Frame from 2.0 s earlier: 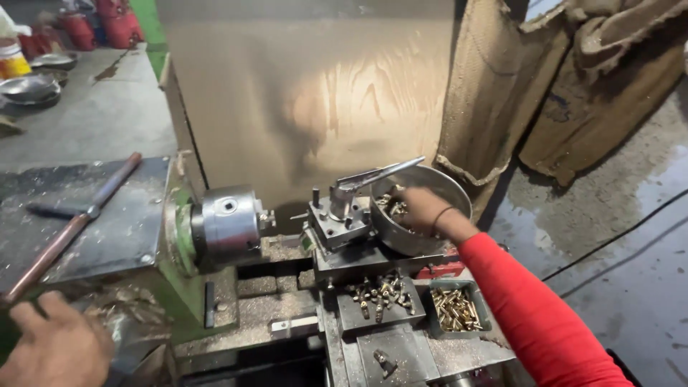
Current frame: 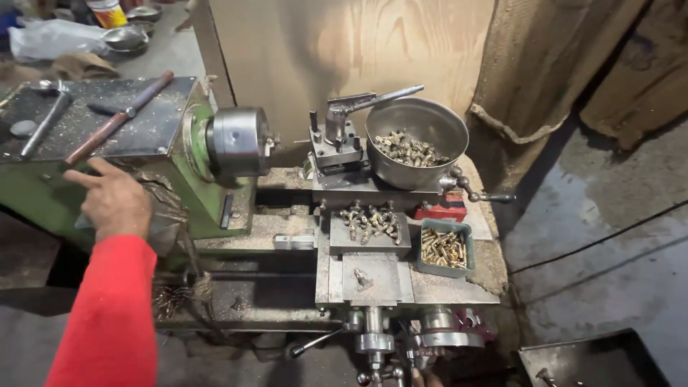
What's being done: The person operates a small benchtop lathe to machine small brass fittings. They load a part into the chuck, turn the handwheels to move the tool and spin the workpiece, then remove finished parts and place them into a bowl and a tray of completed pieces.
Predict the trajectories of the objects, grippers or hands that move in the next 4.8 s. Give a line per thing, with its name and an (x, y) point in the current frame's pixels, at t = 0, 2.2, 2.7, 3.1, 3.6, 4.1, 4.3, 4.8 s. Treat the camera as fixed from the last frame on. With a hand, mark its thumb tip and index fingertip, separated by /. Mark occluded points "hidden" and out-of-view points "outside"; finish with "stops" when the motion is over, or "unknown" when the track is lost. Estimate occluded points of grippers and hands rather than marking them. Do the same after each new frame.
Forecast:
carriage handwheel with black handle: (446, 340) (441, 323) (437, 325) (434, 328) (433, 328) (430, 325) (428, 323) (419, 322)
left hand: (121, 186)/(82, 162) (425, 376)/(425, 366) (416, 360)/(390, 322) (410, 344)/(404, 316) (416, 342)/(405, 315) (399, 336)/(399, 317) (402, 334)/(392, 317) (390, 329)/(381, 325)
right hand: (412, 367)/(421, 370) (458, 344)/(470, 341) (461, 328)/(471, 318) (445, 337)/(457, 316) (449, 333)/(468, 315) (443, 331)/(465, 310) (447, 329)/(467, 310) (446, 328)/(458, 312)

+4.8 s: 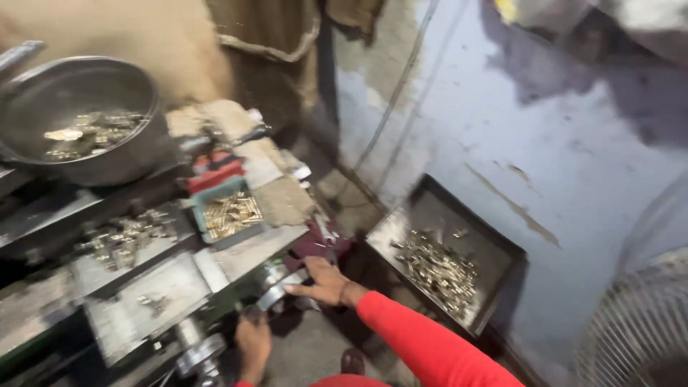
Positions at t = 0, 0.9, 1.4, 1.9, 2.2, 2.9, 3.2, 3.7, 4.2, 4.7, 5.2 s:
carriage handwheel with black handle: (279, 290) (274, 293) (276, 291) (277, 294) (282, 289) (279, 290) (276, 291) (278, 293) (279, 307) (294, 288) (295, 285)
chrome cross-slide crank: (209, 374) (209, 374) (209, 374) (209, 374) (209, 374) (209, 374) (209, 374) (209, 374) (209, 374) (209, 374) outside
left hand: (264, 310)/(255, 312) (265, 315)/(257, 314) (282, 310)/(256, 290) (275, 325)/(254, 305) (272, 323)/(267, 313) (260, 314)/(256, 304) (260, 315)/(251, 303) (272, 324)/(262, 325) outside (188, 377)/(212, 365) (224, 368)/(232, 354)
right hand: (289, 290)/(303, 261) (300, 282)/(310, 259) (274, 305)/(294, 269) (285, 290)/(296, 258) (301, 274)/(308, 264) (287, 292)/(304, 262) (279, 300)/(302, 261) (277, 301)/(285, 274) (254, 334)/(267, 310) (268, 332)/(270, 325) (261, 329)/(261, 312)

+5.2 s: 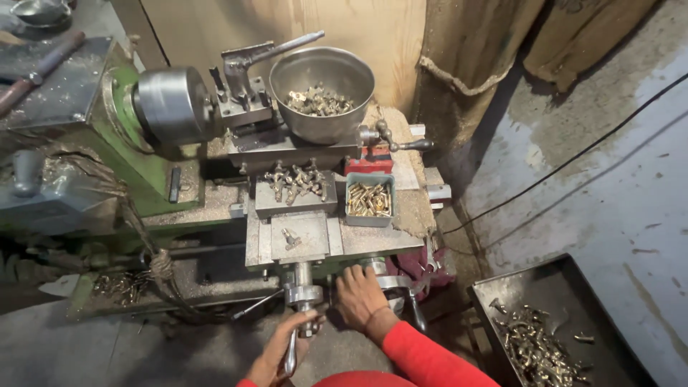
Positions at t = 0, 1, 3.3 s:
carriage handwheel with black handle: (385, 283) (369, 283) (369, 283)
brass tee fitting: (290, 239) (290, 239) (314, 236)
left hand: (309, 313)/(314, 307) (331, 322)/(302, 292) unknown
right hand: (344, 301)/(349, 288) (397, 329)/(410, 311) (319, 249)/(314, 235)

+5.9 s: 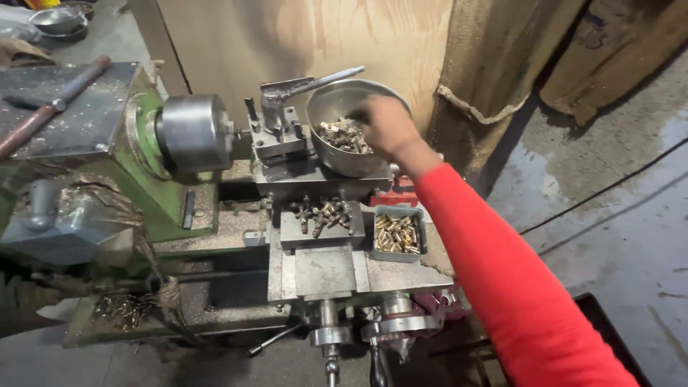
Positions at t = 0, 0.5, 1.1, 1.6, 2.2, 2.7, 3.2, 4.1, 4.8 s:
grey switch lever: (42, 204) (42, 204) (42, 204) (42, 204) (42, 204) (42, 204) (42, 204) (42, 204) (34, 191)
right hand: (360, 123)/(354, 115) (348, 112)/(340, 91) (310, 234)/(287, 212) (427, 276)/(453, 258) outside (458, 382)/(482, 384) (467, 366)/(475, 365) (370, 360)/(393, 346) (391, 342)/(401, 329)

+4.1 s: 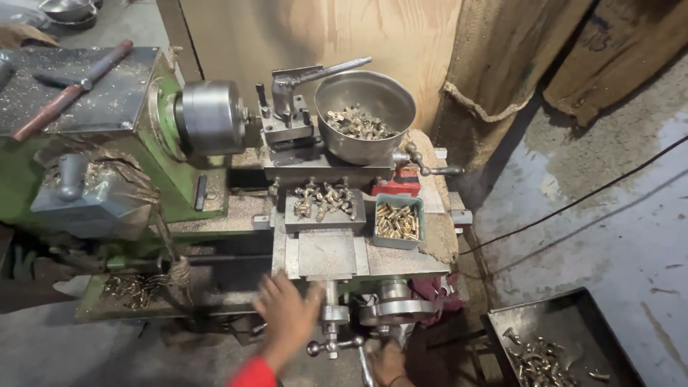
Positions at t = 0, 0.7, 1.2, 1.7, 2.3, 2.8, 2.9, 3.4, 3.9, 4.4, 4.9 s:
T-handle chuck key: (80, 87) (80, 87) (80, 87) (80, 87) (80, 87) (80, 87) (80, 87) (101, 53) (174, 65) (152, 52) (160, 53)
steel lathe chuck: (213, 118) (213, 118) (213, 118) (198, 118) (212, 118) (192, 106) (188, 102) (168, 109) (176, 98) stops
grey switch lever: (71, 176) (61, 172) (65, 171) (34, 162) stops
left hand: (311, 279)/(267, 265) (79, 167)/(52, 178) (89, 172)/(41, 153) (219, 110)/(174, 87) (220, 158)/(201, 84) (215, 141)/(194, 99) (208, 135)/(189, 97) (186, 142)/(183, 111) (177, 77)/(155, 59) (214, 95)/(170, 90) (183, 64)/(169, 67)
right hand: (371, 349)/(394, 337) (392, 333)/(401, 321) (426, 331)/(439, 321) (426, 349)/(433, 342) (359, 317)/(377, 321) (86, 129)/(91, 113) (62, 107)/(43, 78) (101, 62)/(98, 50) (189, 82)/(177, 60) (206, 174)/(208, 133) (364, 117)/(364, 105)

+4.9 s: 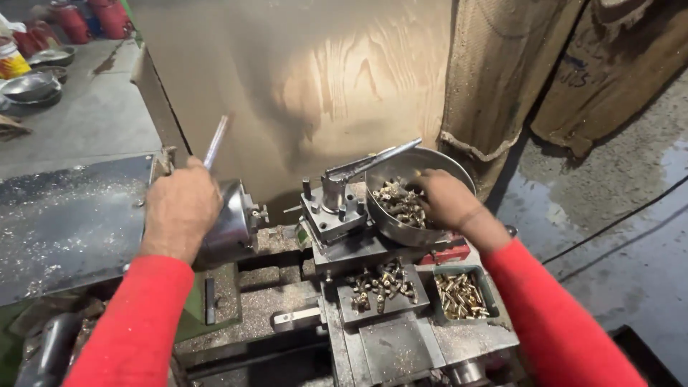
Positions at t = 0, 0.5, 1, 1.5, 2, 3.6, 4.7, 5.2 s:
T-handle chuck key: (199, 177) (194, 177) (205, 196) (205, 196) (197, 173) (192, 186) (76, 222) (66, 217)
grey switch lever: (56, 346) (56, 346) (56, 346) (56, 346) (56, 346) (56, 346) (56, 346) (43, 358)
brass tee fitting: (263, 214) (263, 214) (275, 216) (377, 352) stops
brass tee fitting: (414, 188) (470, 179) (420, 325) (369, 312) (273, 236) hidden (250, 220) (250, 220)
left hand: (214, 175)/(195, 180) (204, 175)/(194, 156) (293, 235)/(287, 206) (298, 284)/(313, 267) (212, 179)/(191, 160) (208, 215)/(181, 193) (72, 244)/(46, 239) (66, 315)/(25, 299)
right hand: (415, 196)/(412, 182) (473, 178)/(473, 163) (427, 338)/(419, 316) (383, 317)/(376, 301) (282, 235)/(282, 229) (223, 188)/(233, 157) outside/(520, 379) unknown

